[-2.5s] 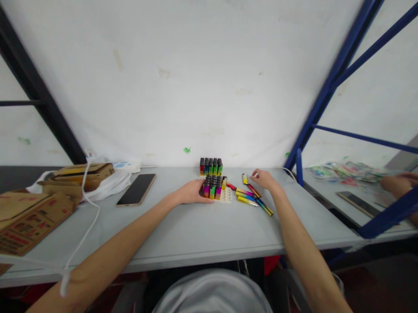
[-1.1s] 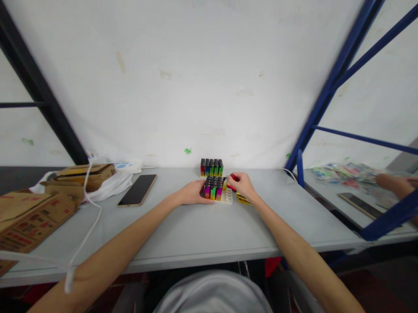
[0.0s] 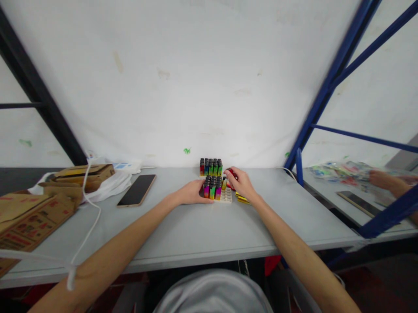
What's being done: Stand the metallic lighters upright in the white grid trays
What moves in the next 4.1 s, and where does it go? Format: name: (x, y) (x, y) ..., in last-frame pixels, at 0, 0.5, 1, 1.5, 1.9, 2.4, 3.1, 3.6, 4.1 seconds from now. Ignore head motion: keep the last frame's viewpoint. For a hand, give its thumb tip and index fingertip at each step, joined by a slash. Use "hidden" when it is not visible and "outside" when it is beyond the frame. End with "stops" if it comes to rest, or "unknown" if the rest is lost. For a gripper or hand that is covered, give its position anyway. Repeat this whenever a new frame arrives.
red and gold metallic lighter: (231, 178) (225, 184) stops
pink and gold metallic lighter: (246, 192) (246, 192) (246, 192) (246, 192) (246, 192) (246, 192) (242, 187) (243, 169) (243, 173)
right hand: (226, 172)/(227, 178) (221, 178)/(216, 177) (220, 180)/(217, 177) (222, 177)/(219, 178) (235, 174)/(235, 177) (249, 191)/(249, 190) (246, 191)/(247, 188) (245, 167)/(245, 163) (239, 166)/(239, 166)

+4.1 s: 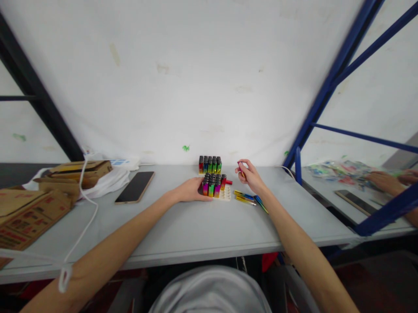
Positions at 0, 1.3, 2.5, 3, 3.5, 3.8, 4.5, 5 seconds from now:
pink and gold metallic lighter: (242, 171) (234, 173) (223, 185) (230, 187) (239, 187) (237, 187) (233, 180) (230, 183)
right hand: (238, 164)/(238, 164) (234, 163)/(229, 172) (222, 178)/(224, 180) (225, 175)/(225, 177) (242, 186)/(239, 183) (240, 189)/(235, 186) (236, 175)/(235, 178) (230, 182)/(232, 177)

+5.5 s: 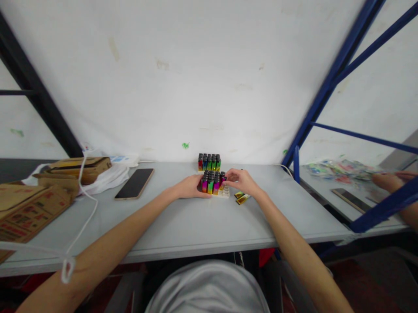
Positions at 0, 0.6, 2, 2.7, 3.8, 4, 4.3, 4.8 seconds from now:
right hand: (222, 184)/(225, 180) (221, 184)/(226, 183) (219, 179)/(229, 180) (231, 172)/(232, 175) (244, 174)/(241, 175) (242, 178)/(242, 178) (242, 176)/(241, 172) (231, 168)/(229, 172)

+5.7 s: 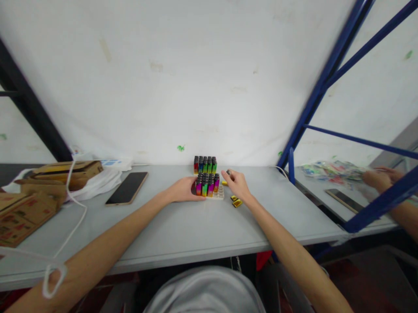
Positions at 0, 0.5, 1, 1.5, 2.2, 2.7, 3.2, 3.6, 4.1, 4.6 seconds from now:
yellow metallic lighter: (229, 175) (228, 176) (220, 186) (219, 186) stops
blue and gold metallic lighter: (256, 203) (256, 203) (256, 203) (256, 203) (256, 203) (259, 197) (241, 163) (235, 178) stops
right hand: (223, 172)/(231, 182) (221, 173)/(223, 179) (219, 180)/(220, 180) (217, 186)/(218, 183) (228, 177)/(228, 176) (253, 198)/(254, 196) (236, 160)/(234, 163) (228, 174)/(234, 183) (226, 174)/(232, 184) (227, 172)/(227, 176)

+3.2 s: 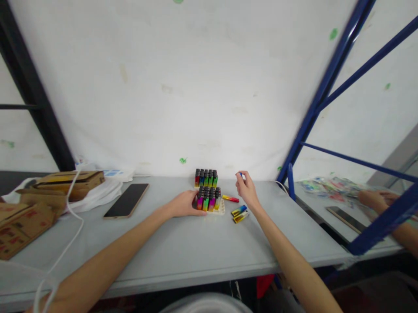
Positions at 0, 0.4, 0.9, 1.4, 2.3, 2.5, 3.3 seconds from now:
blue and gold metallic lighter: (242, 177) (237, 192) (235, 193) (235, 190) (218, 199) stops
right hand: (237, 175)/(235, 177) (230, 189)/(235, 198) (227, 188)/(233, 198) (229, 186)/(228, 190) (215, 200)/(223, 207) (225, 189)/(228, 200) (232, 200)/(232, 201)

